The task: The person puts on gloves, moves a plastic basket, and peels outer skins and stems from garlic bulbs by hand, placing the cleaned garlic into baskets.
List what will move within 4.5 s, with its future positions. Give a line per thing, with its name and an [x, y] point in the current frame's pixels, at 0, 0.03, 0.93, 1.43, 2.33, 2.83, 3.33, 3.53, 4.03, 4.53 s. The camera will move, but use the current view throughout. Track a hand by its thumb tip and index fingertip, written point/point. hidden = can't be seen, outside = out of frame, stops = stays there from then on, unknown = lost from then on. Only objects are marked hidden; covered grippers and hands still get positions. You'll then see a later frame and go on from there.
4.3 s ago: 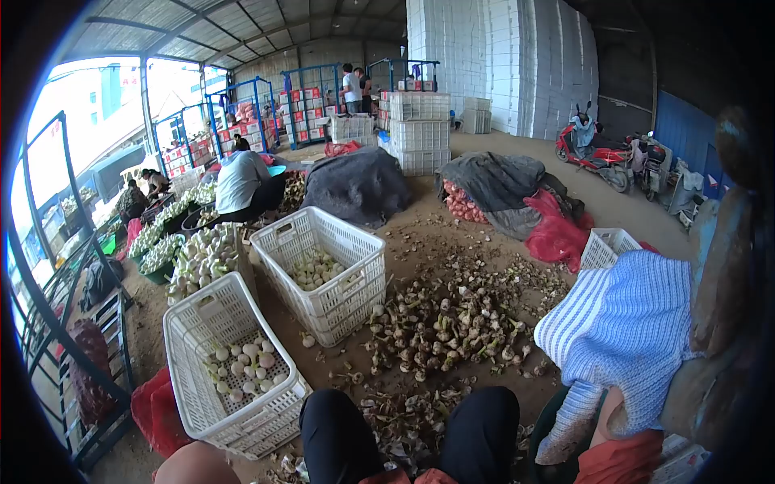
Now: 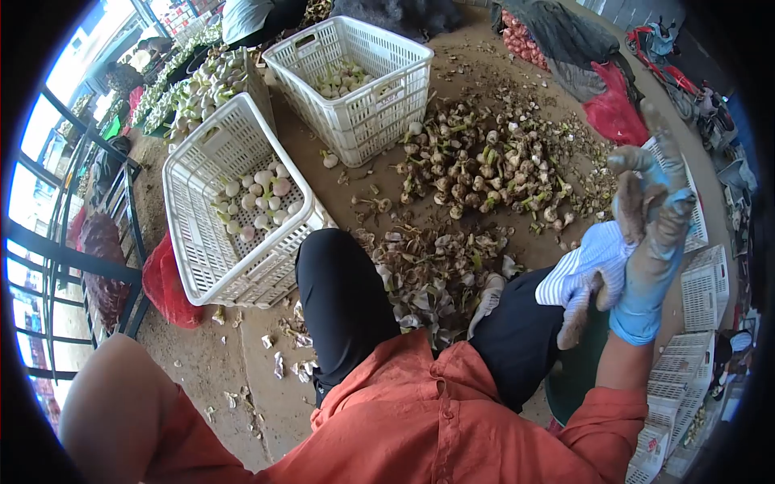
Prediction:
left hand: [55, 356]/[49, 276] [58, 350]/[52, 268] [468, 293]/[489, 218] [449, 185]/[440, 186] [453, 201]/[445, 208] [464, 239]/[455, 227] [447, 224]/[452, 212] [434, 192]/[450, 187] [417, 184]/[419, 183] [339, 136]/[339, 126]

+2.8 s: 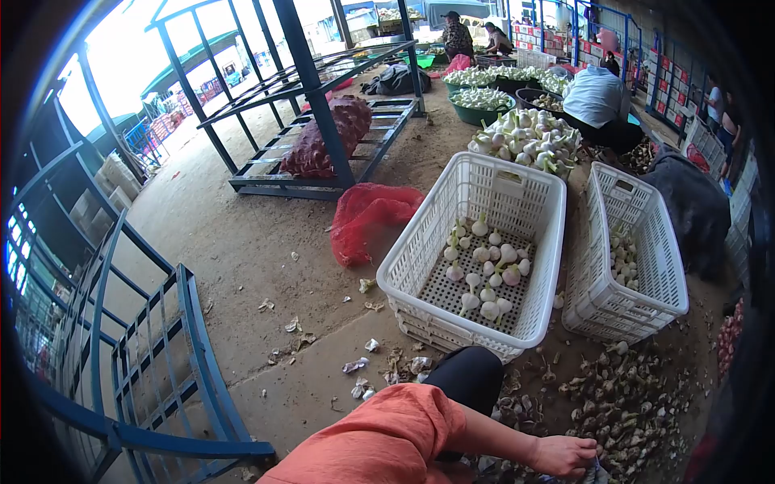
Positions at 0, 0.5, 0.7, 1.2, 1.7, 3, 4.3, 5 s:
white plastic basket: [625, 257] [625, 257] [625, 257] [625, 257] [625, 257] [626, 272] [615, 276] [614, 278]
left hand: outside/[577, 473] [575, 464]/[585, 459] [596, 441]/[603, 444] [595, 421]/[593, 414] [605, 337]/[610, 326] [641, 306]/[641, 299] [632, 296]/[636, 290] [634, 296]/[636, 288]
right hand: [589, 472]/[595, 464] [570, 465]/[573, 467] [556, 460]/[563, 460] [530, 455]/[537, 453] [547, 445]/[557, 445] [613, 393]/[619, 385] [645, 400]/[649, 402] [624, 479]/[627, 483]

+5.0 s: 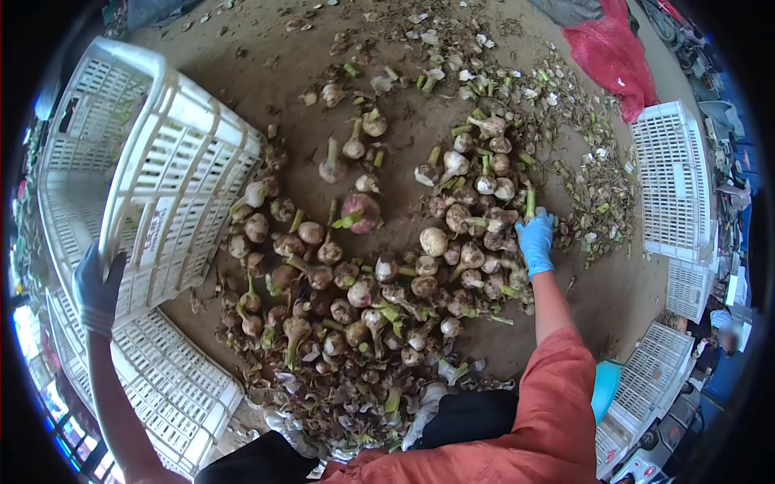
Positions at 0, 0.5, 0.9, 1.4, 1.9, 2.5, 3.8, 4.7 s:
white plastic basket: [145, 181] [135, 169] stops
garlic bulb with stem: [530, 218] [358, 365] outside outside outside outside outside hidden
left hand: [116, 255]/[107, 248] [204, 367]/[150, 325] outside outside outside outside outside outside
right hand: [519, 220]/[531, 216] [356, 365]/[360, 337] outside outside outside [385, 481]/[393, 472] outside [365, 409]/[365, 398]

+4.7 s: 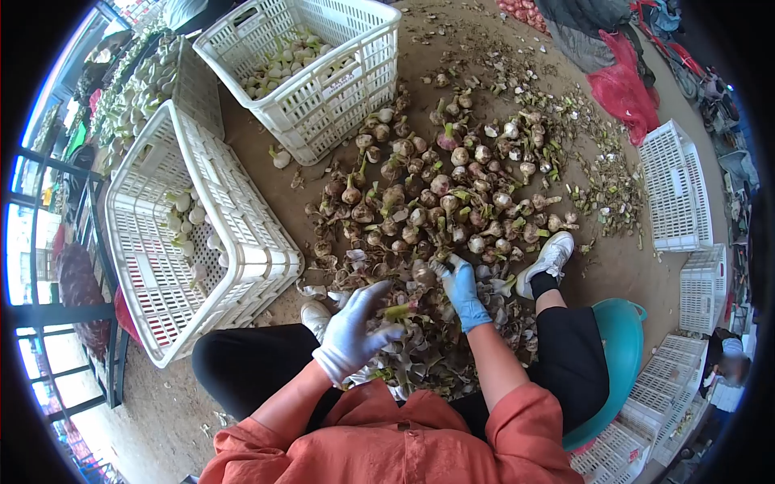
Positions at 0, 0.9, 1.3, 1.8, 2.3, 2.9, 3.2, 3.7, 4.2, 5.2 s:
garlic bulb with stem: [438, 266] [401, 334] [387, 345] [383, 337] [392, 340] [402, 349] [404, 338] [391, 342] [396, 344] hidden
left hand: [398, 330]/[383, 282] [385, 353]/[401, 343] [403, 366]/[377, 305] [393, 349]/[370, 330] [389, 364]/[389, 360] [382, 372]/[394, 365] [387, 350]/[379, 337] [379, 351]/[373, 349] [386, 358]/[381, 356] [355, 316]/[351, 288]
right hand: [437, 263]/[439, 256] [415, 334]/[424, 341] [411, 339]/[411, 313] [422, 330]/[420, 315] [413, 351]/[426, 328] [456, 320]/[453, 295] [403, 354]/[413, 318] [408, 358]/[422, 327] [432, 338]/[436, 334] [410, 234]/[411, 225]

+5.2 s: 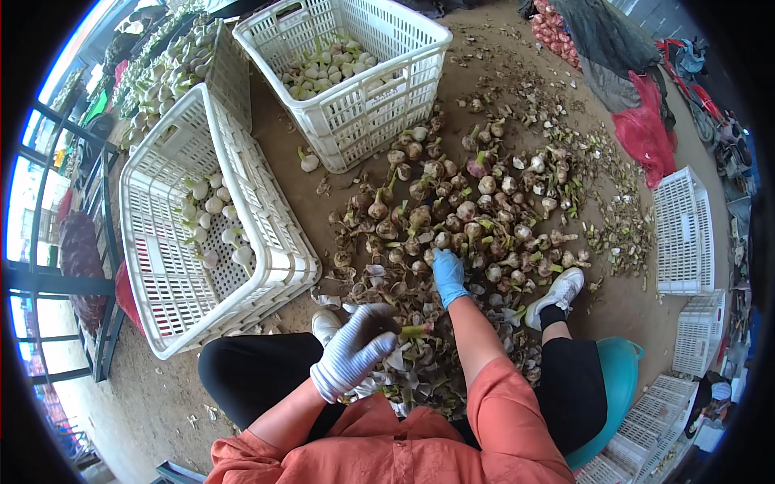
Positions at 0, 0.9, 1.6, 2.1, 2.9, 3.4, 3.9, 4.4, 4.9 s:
garlic bulb with stem: [434, 257] [419, 366] [414, 360] [410, 366] [421, 369] [419, 366] [434, 368] [417, 370] [417, 373]
left hand: [392, 339]/[387, 309] [403, 378]/[428, 364] [416, 385]/[394, 335] [403, 380]/[403, 374] [406, 389]/[415, 386] [405, 388]/[415, 383] [406, 386]/[417, 383] [404, 384]/[403, 380] [400, 373]/[396, 361]
right hand: [433, 257]/[435, 247] [430, 361]/[434, 359] [424, 376]/[424, 361] [444, 380]/[458, 356] [452, 366]/[461, 366] [439, 378]/[445, 373] [434, 381]/[447, 352] [438, 380]/[444, 369] [443, 367]/[437, 350]

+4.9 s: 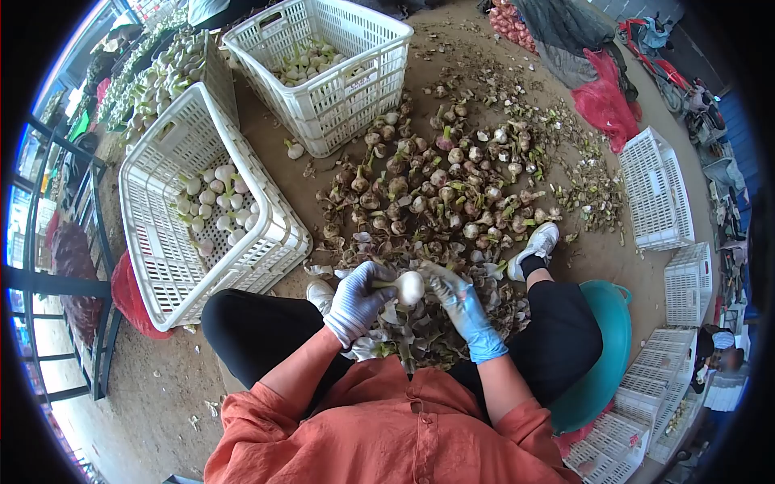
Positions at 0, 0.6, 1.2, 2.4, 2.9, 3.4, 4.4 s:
garlic bulb with stem: hidden [437, 207] [408, 260] [404, 284] [402, 273] [414, 295] [395, 275]
left hand: [394, 289]/[389, 277] [351, 224]/[354, 218] [406, 288]/[410, 248] [419, 308]/[398, 263] [397, 285]/[375, 248] [400, 302]/[403, 294] [362, 254]/[373, 258]
right hand: [433, 287]/[425, 275] [428, 220]/[437, 217] [425, 259]/[424, 247] [440, 275]/[439, 263] [417, 296]/[415, 285] [472, 284]/[473, 280] [429, 288]/[427, 283]

